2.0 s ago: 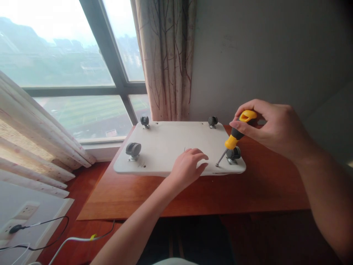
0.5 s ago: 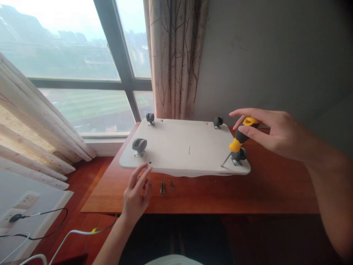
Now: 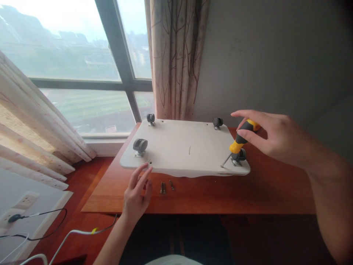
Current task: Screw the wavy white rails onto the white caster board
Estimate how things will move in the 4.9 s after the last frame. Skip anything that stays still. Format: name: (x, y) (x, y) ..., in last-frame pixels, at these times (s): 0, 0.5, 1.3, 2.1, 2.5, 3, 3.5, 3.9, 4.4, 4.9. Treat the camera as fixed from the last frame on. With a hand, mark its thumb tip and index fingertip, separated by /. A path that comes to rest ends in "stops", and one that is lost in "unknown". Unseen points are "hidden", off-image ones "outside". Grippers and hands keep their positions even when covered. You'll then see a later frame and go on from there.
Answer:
yellow and black screwdriver: (240, 140) (240, 141) (241, 141) (240, 140) (240, 142) (239, 143) (242, 144) (241, 143) (241, 144) (256, 145)
left hand: (148, 181)/(153, 169) (148, 181)/(152, 169) (148, 181)/(153, 169) (148, 181)/(153, 169) (149, 182)/(153, 169) (149, 182)/(153, 169) (149, 182)/(153, 169) (149, 182)/(153, 169) (148, 182)/(152, 169) (155, 187)/(163, 180)
right hand: (240, 132)/(232, 117) (247, 131)/(234, 118) (246, 133)/(234, 119) (242, 128)/(237, 120) (246, 135)/(233, 121) (240, 131)/(236, 122) (242, 131)/(241, 120) (247, 133)/(238, 119) (245, 132)/(242, 121) (267, 130)/(265, 121)

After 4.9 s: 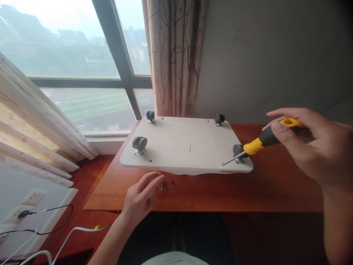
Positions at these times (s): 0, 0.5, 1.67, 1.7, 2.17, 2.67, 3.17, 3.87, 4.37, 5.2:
yellow and black screwdriver: (260, 142) (259, 145) (235, 160) (235, 160) (237, 162) (226, 112) (221, 89) (219, 92) (219, 93) (219, 98)
dark metal screw: (173, 183) hidden (194, 190) (194, 191) (198, 192) (209, 128) (210, 118) stops
left hand: (155, 185)/(163, 179) (169, 186)/(173, 186) (193, 192)/(195, 193) (193, 193)/(195, 194) (198, 192)/(200, 193) (209, 128)/(209, 129) (209, 116)/(210, 116) (209, 118)/(210, 118) (203, 120)/(205, 120) (156, 177)/(161, 166)
right hand: (273, 126)/(270, 116) (271, 131)/(266, 122) (250, 145)/(240, 139) (250, 146)/(239, 139) (250, 152)/(239, 141) unknown

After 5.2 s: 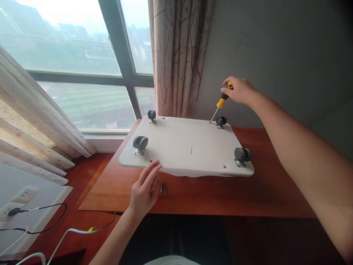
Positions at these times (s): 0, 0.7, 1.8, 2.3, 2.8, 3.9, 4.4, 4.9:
right hand: (222, 91)/(223, 86) (217, 92)/(216, 87) (218, 91)/(222, 82) (220, 92)/(222, 84) (220, 95)/(220, 85) (218, 93)/(224, 84) (219, 93)/(221, 87) (214, 95)/(215, 87)

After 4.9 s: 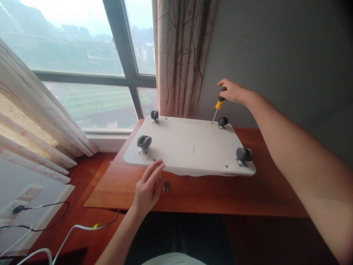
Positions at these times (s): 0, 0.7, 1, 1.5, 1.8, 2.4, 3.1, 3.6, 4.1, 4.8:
yellow and black screwdriver: (220, 102) (222, 103) (221, 102) (223, 101) (222, 101) (221, 102) (222, 101) (218, 160) (209, 189) (213, 189)
left hand: (158, 178)/(165, 166) (158, 177)/(165, 166) (158, 177)/(165, 166) (158, 178)/(165, 166) (158, 178)/(165, 166) (158, 178)/(165, 166) (158, 178)/(164, 166) (157, 188)/(166, 180) (164, 190)/(167, 186) (171, 191)/(175, 187)

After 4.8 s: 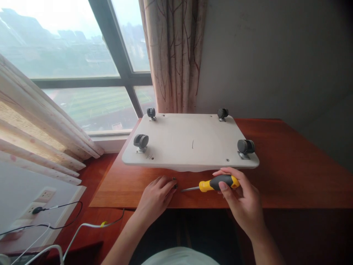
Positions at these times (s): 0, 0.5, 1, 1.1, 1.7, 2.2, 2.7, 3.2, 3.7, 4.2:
yellow and black screwdriver: (213, 185) (181, 193) (143, 179) (142, 179) (136, 179) (133, 179) (122, 172) (113, 130) (117, 126) (121, 125)
dark metal screw: (175, 183) hidden hidden hidden (180, 179) (151, 156) (150, 158) (152, 159) stops
left hand: (172, 188)/(176, 183) (182, 200)/(181, 186) (146, 187)/(143, 176) (146, 188)/(143, 175) (142, 186)/(138, 175) (138, 187)/(133, 175) (133, 177)/(125, 169) (117, 130)/(113, 127) (125, 129)/(118, 125) (128, 129)/(123, 126)
right hand: (221, 184)/(220, 172) (178, 205)/(177, 180) (192, 183)/(189, 180) (191, 181)/(190, 177) (185, 177)/(181, 178) (150, 153)/(148, 154) (167, 152)/(162, 150) (212, 186)/(206, 186) stops

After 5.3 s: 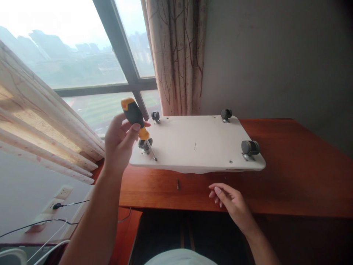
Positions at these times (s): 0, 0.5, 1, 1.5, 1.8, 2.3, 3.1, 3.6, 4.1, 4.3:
yellow and black screwdriver: (139, 125) (136, 125) (135, 127) (136, 129) (137, 129) (138, 131) stops
left hand: (141, 126)/(137, 119) (131, 116)/(127, 110) (127, 114)/(123, 103) (134, 114)/(125, 101) (123, 110)/(128, 101) (126, 113)/(129, 104) (131, 115)/(133, 104) (138, 118)/(133, 107) (140, 121)/(129, 104) (126, 117)/(129, 103)
right hand: (215, 188)/(209, 190) (246, 179)/(240, 182) (263, 166)/(267, 161) (261, 167)/(260, 164) stops

